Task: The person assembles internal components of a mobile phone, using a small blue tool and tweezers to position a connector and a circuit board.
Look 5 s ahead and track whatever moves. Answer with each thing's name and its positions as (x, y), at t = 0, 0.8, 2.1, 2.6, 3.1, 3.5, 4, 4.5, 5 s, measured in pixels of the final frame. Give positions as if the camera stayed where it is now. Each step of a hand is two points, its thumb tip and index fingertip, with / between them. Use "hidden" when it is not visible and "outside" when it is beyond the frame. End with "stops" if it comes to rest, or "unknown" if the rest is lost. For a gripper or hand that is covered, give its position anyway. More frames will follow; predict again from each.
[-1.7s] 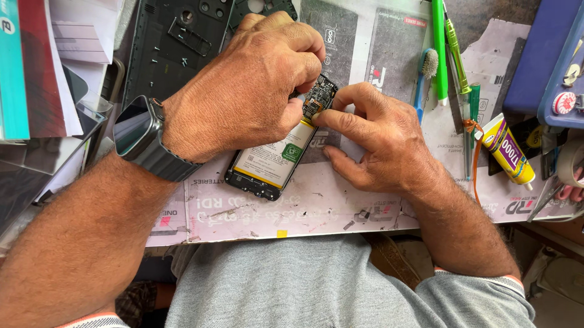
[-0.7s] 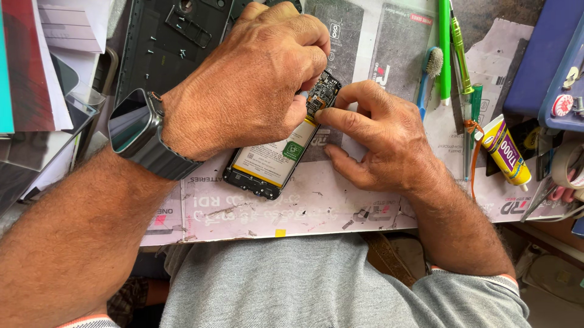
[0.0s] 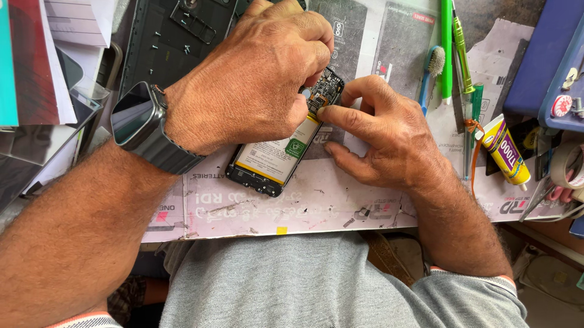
opened smartphone with exposed battery and circuit board: (281, 132) (284, 130) (307, 105) (313, 111) (331, 110) (328, 110) (321, 101) (325, 95) (324, 96)
left hand: (296, 91)/(304, 85) (290, 86)/(315, 74) (308, 147)/(286, 72) (339, 90)/(328, 77) (347, 94)/(349, 86) (345, 93)/(350, 82) (344, 83)/(350, 63) (342, 79)/(348, 52) (342, 81)/(348, 57)
right hand: (330, 147)/(321, 115) (327, 151)/(326, 113) (322, 95)/(344, 54) (357, 91)/(362, 50) (371, 45)/(355, 67) (383, 32)/(359, 65) (379, 74)/(357, 44) (364, 88)/(359, 58) (360, 91)/(358, 66)

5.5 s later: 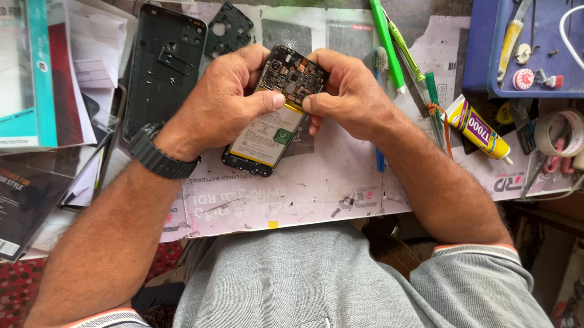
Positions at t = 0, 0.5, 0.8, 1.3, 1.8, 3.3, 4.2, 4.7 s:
opened smartphone with exposed battery and circuit board: (275, 112) (276, 117) (277, 117) (273, 126) (270, 130) (282, 116) stops
left hand: (283, 100)/(288, 83) (286, 102)/(289, 86) (286, 105)/(289, 89) (283, 109)/(288, 90) (283, 116)/(291, 99) (291, 139)/(297, 75) (291, 140)/(301, 79) (288, 138)/(298, 80)
right hand: (303, 104)/(299, 87) (310, 105)/(297, 80) (308, 109)/(297, 81) (327, 114)/(293, 79) (332, 112)/(302, 89) (324, 113)/(326, 101) (310, 135)/(318, 127) (301, 136)/(313, 133)

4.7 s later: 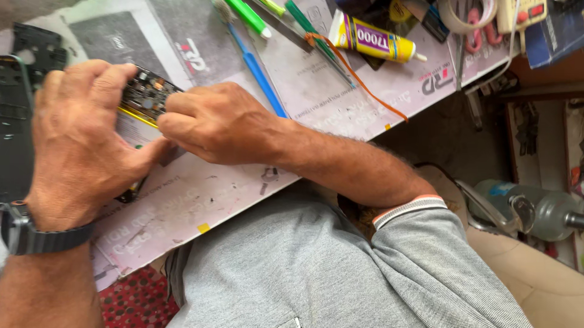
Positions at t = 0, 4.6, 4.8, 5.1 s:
opened smartphone with exposed battery and circuit board: (137, 123) (89, 147) (99, 158) (117, 175)
metal tweezers: (461, 60) hidden hidden (413, 133)
left hand: (168, 138)/(130, 71) (118, 157)/(95, 124) (125, 166)/(94, 139) (145, 178)/(95, 139)

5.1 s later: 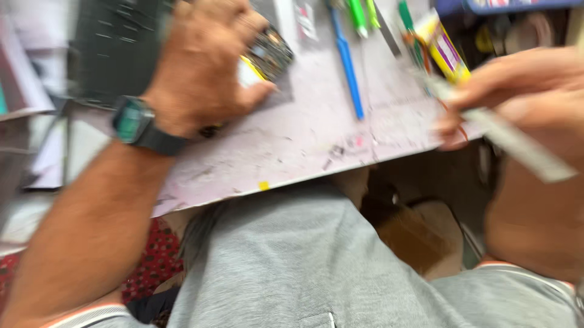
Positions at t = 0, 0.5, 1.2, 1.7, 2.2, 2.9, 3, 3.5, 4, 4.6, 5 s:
opened smartphone with exposed battery and circuit board: (251, 73) (243, 46) (248, 35) (253, 50) (247, 79) (237, 104) (239, 103) (234, 100) (234, 93) (240, 94) (242, 88)
metal tweezers: (497, 132) (355, 43) (352, 33) (365, 31) (387, 22) (372, 53) (371, 50) (369, 50) (364, 54) (359, 82) (359, 82)
left hand: (267, 88)/(257, 28) (262, 71)/outside (274, 59)/outside (271, 64)/(233, 5) (273, 69)/(262, 43) (282, 94)/(264, 61) (280, 95)/(265, 63) (279, 90)/(266, 61) (276, 81)/(257, 54) (280, 79)/(256, 53) (281, 76)/(254, 45)
right hand: (503, 116)/(477, 104) (351, 42)/(338, 38) (350, 37)/(339, 28) (369, 33)/(355, 25) (386, 30)/(385, 19) (365, 65)/(363, 43) (362, 62)/(360, 42) (362, 58)/(360, 42) (358, 56)/(360, 53) (350, 94)/(358, 78) (343, 92)/(356, 72)

